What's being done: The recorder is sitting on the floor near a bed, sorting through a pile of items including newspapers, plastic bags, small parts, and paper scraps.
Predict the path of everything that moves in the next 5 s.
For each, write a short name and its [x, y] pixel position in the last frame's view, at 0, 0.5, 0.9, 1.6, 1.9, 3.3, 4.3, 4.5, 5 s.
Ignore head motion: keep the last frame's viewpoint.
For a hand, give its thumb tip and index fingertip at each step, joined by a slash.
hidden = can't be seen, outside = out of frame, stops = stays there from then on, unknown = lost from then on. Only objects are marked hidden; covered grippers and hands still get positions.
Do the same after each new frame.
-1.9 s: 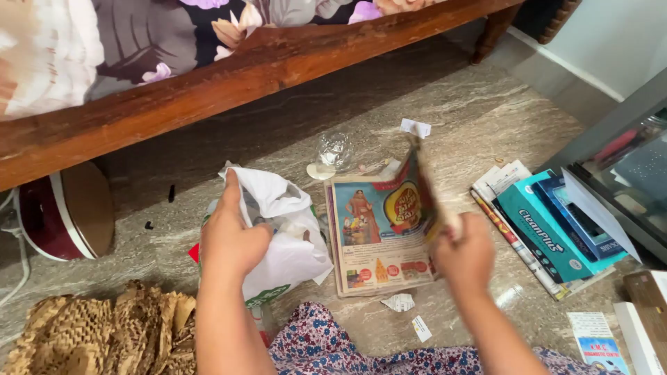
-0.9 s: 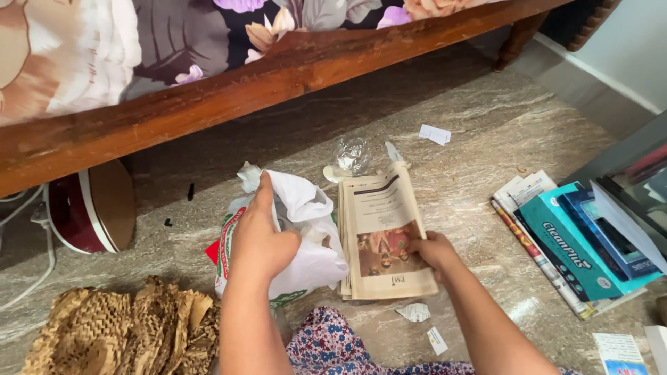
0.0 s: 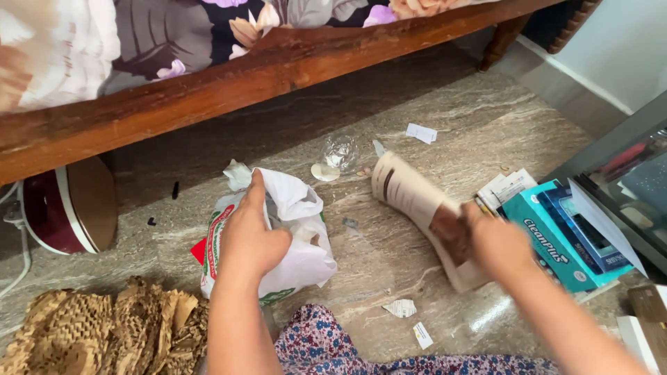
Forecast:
folded newspaper: [432, 217] [460, 239] [435, 234] [481, 206] [475, 209] [453, 275] [486, 267] [466, 268] [486, 267]
white printed plastic bag: [283, 240] [286, 242] [283, 243] [289, 242] [312, 227] [313, 233] [313, 233] [313, 233] [305, 232]
left hand: [278, 232]/[251, 169] [280, 235]/[256, 172] [285, 236]/[262, 171] [287, 234]/[261, 166] [296, 223]/[283, 152] [434, 285]/[433, 260] [429, 238]/[406, 246] [469, 272]/[462, 270] [430, 257]/[418, 232]
right hand: [477, 231]/[469, 213] [458, 210]/[449, 199] [430, 214]/[426, 195] [512, 186]/[514, 154] [516, 185]/[518, 135] [472, 301]/[474, 284] [526, 338]/[516, 277] [487, 327]/[470, 284] [511, 333]/[495, 302]

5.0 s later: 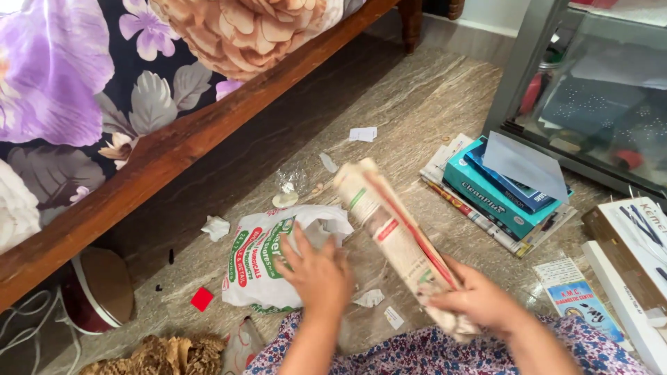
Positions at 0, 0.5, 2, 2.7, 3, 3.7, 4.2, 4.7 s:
folded newspaper: [404, 245] [343, 274] [217, 234] [147, 269] [129, 284] [105, 310] [132, 294] [163, 264]
white printed plastic bag: [276, 258] [280, 260] [276, 244] [208, 273] [201, 273] [177, 285] [203, 285] [239, 271]
crumpled paper scrap: [369, 298] [369, 298] [369, 298] [320, 221] [317, 184] [317, 184] hidden hidden
small paper label: [393, 317] [393, 317] [393, 317] [288, 226] [277, 208] hidden hidden hidden
small black hair tuft: hidden hidden hidden hidden hidden [263, 257] [279, 238] [297, 217]
left hand: [342, 254]/[332, 236] [277, 294]/[275, 245] [224, 245]/[217, 225] [159, 270]/[141, 261] [147, 282]/[127, 278] [141, 314]/[121, 303] [169, 303]/[154, 290] [180, 263]/[160, 247]
right hand: [429, 297]/[426, 272] [384, 307]/[365, 266] [341, 270]/[337, 261] [323, 252]/[311, 227] [381, 343]/[374, 332] [276, 269]/[270, 251] [312, 225]/[305, 211] [309, 220]/[321, 219]

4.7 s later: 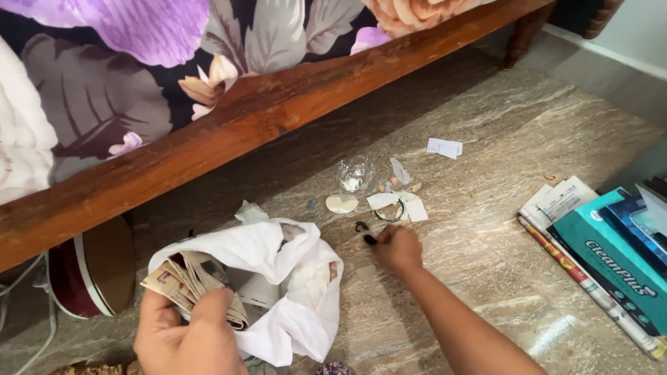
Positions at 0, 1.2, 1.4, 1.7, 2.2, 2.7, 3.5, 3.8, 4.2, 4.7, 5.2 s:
folded newspaper: [195, 286] [213, 282] [226, 268] [269, 278] [295, 277] [315, 284] [282, 286] [273, 284] [188, 295] [144, 307] [112, 315]
white printed plastic bag: [266, 286] [279, 278] [288, 290] [329, 280] [344, 311] [346, 310] [329, 311] [319, 313] [263, 295] [217, 289] [184, 284]
clear plastic wrapper: [355, 175] [355, 175] [355, 175] [329, 175] [447, 248] [322, 253] [210, 258] stops
white wiping cloth: [310, 283] [310, 283] [310, 283] [310, 283] [310, 283] [326, 306] [341, 327] [389, 272] [454, 334] [436, 246] [477, 295]
small black hair tuft: [370, 240] [393, 279] stops
left hand: [221, 290]/[195, 256] [239, 287]/[209, 249] [260, 284]/[234, 239] [277, 290]/[261, 239] [306, 302]/[293, 239] [320, 325]/[310, 237] [290, 323]/[277, 237] [284, 314]/[267, 240] [204, 313]/[163, 246] unknown
right hand: [369, 241]/[384, 242] [377, 191]/[380, 174] [383, 203]/[380, 190] [335, 191]/[333, 182] [481, 242]/[471, 219] [328, 250]/[329, 241] [360, 313]/[339, 273] [409, 257]/[401, 243] [476, 326]/[466, 306] [448, 254]/[439, 244] [493, 305]/[486, 292]

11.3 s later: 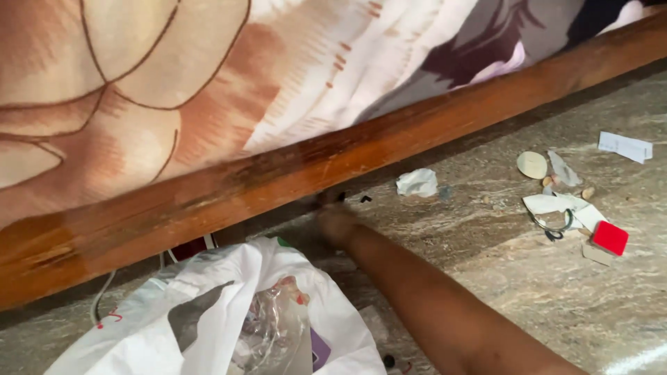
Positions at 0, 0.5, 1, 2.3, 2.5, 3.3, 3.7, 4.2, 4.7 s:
folded newspaper: hidden hidden [331, 287] [485, 254] [483, 255] [539, 277] stops
white printed plastic bag: hidden hidden [345, 283] [401, 267] [402, 269] [404, 261] stops
white wiping cloth: hidden [451, 237] [428, 230] [520, 329] stops
crumpled white tissue: [417, 183] [494, 181] [557, 210] stops
long black clip: hidden hidden [529, 226] [529, 226] [529, 226] [536, 233] [616, 320] [639, 341] outside
right hand: [320, 218]/[321, 218] [458, 214]/[467, 200] [457, 289]/[439, 264] [547, 256]/[553, 251] [585, 238]/[577, 236] [548, 241]/[551, 245] [606, 338]/[607, 308] [628, 344]/[639, 338] [664, 353]/[658, 366]

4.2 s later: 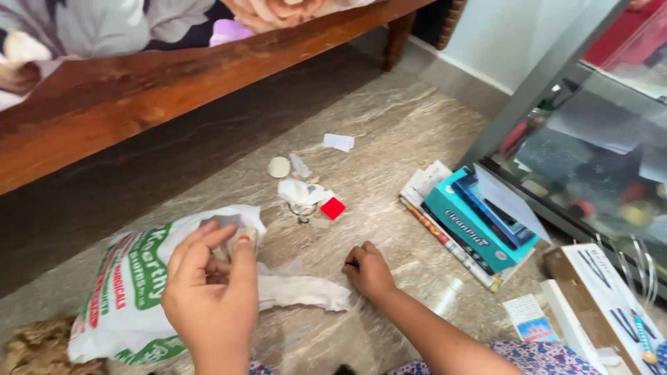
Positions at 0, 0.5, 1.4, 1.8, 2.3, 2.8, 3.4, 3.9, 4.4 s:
long black clip: [351, 265] [373, 279] [338, 299] [370, 302] hidden hidden hidden hidden [378, 258]
translucent plastic sheet: [511, 202] [511, 202] [512, 194] [410, 238] [385, 296] [366, 298] [374, 292] [385, 283] hidden
shallow blue box: [493, 214] [493, 214] [493, 214] [493, 214] [493, 214] [493, 214] [495, 205] [495, 169] [371, 255]
black plastic attachment: hidden hidden hidden [548, 201] [505, 208] [559, 226] [543, 230] [528, 234] [416, 303]
left hand: [242, 241]/[229, 228] [317, 252]/[318, 243] [331, 271]/[351, 280] [355, 261]/[386, 281] [372, 304]/[373, 296] [355, 309]/[357, 306] [360, 297]/[364, 296] [350, 283]/[332, 286] [324, 230]/[363, 223]
right hand: [346, 269]/[351, 263] [369, 266]/[369, 275] [529, 231]/[542, 204] [484, 254]/[463, 239] [505, 216]/[515, 202] [553, 203]/[546, 207] [498, 237]/[535, 205] [501, 211]/[508, 197] [419, 255]/[384, 280]

